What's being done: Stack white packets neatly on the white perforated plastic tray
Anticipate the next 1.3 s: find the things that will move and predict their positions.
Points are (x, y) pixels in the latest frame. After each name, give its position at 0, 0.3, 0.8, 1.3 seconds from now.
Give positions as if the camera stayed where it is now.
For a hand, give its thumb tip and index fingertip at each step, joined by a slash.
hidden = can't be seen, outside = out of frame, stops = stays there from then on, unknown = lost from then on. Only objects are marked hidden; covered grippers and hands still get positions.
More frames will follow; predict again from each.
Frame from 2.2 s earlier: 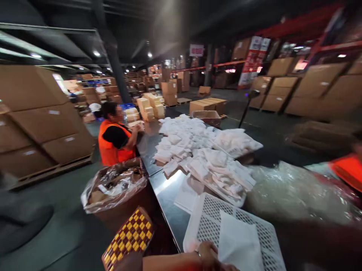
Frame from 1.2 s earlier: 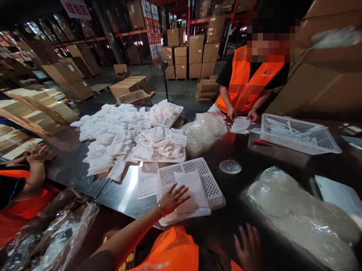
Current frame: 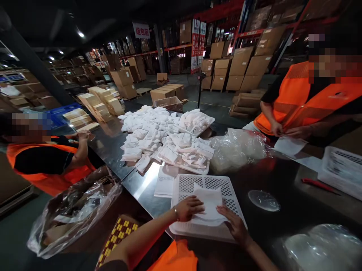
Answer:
left hand: (196, 217)/(204, 211) (198, 206)/(199, 207) (190, 194)/(194, 200) (191, 194)/(191, 196)
right hand: (223, 220)/(215, 211) (227, 211)/(220, 210) (224, 202)/(221, 206) (222, 200)/(221, 207)

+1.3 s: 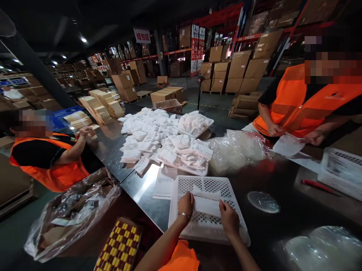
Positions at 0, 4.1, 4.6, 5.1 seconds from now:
white paper packet: (164, 184) (168, 184) (179, 190) (187, 192)
translucent round silicone pad: hidden hidden (220, 224) (206, 218)
left hand: (190, 196)/(190, 198) (165, 182)/(169, 178) (176, 203)/(180, 201) (197, 229)/(195, 204)

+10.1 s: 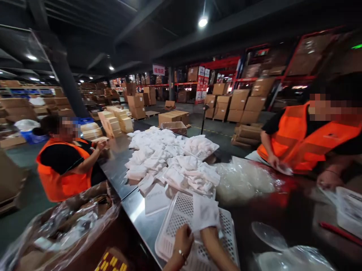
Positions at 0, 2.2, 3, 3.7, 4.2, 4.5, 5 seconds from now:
white paper packet: (205, 213) (214, 249) (216, 253) (210, 234) (212, 230) (211, 233) (211, 234)
left hand: (192, 238)/(191, 236) (213, 242)/(222, 233) (212, 259)/(222, 250) (200, 246)/(204, 250) (195, 222)/(197, 235) (192, 219)/(195, 228) (193, 221)/(197, 226)

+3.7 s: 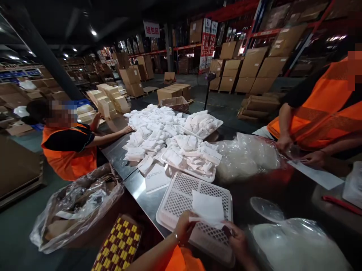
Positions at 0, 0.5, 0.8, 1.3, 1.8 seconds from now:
left hand: (196, 221)/(201, 222) (192, 202)/(194, 211) (190, 197)/(193, 204) (192, 198)/(195, 201) (193, 196)/(194, 199)
right hand: (224, 226)/(220, 224) (228, 211)/(222, 216) (224, 207)/(221, 210) stops

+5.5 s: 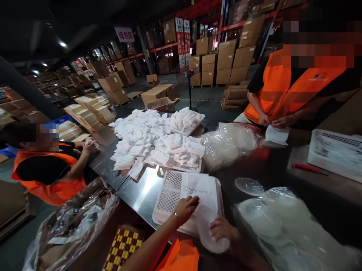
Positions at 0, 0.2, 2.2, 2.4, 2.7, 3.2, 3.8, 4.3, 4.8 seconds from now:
white paper packet: (200, 194) (202, 193) (197, 194) (195, 196) (194, 198) (196, 198) (192, 199) (195, 201) (194, 202)
translucent round silicone pad: (212, 230) (206, 221) hidden hidden hidden hidden hidden hidden hidden
left hand: (196, 206)/(201, 207) (196, 211)/(203, 202) (189, 217)/(186, 209) (186, 215)/(182, 207) (183, 214)/(183, 220) (189, 210)/(198, 206) (189, 180)/(193, 179) (187, 214)/(196, 203) (186, 216)/(194, 209)
right hand: (216, 246)/(212, 241) (212, 240)/(206, 235) (193, 216)/(190, 220) (200, 217)/(197, 223) unknown

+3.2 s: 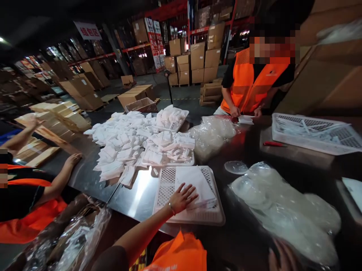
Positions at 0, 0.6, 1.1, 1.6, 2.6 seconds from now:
left hand: (190, 201)/(198, 194) (186, 172)/(189, 170) (190, 204)/(195, 191) (188, 207)/(194, 198) (177, 183)/(181, 191)

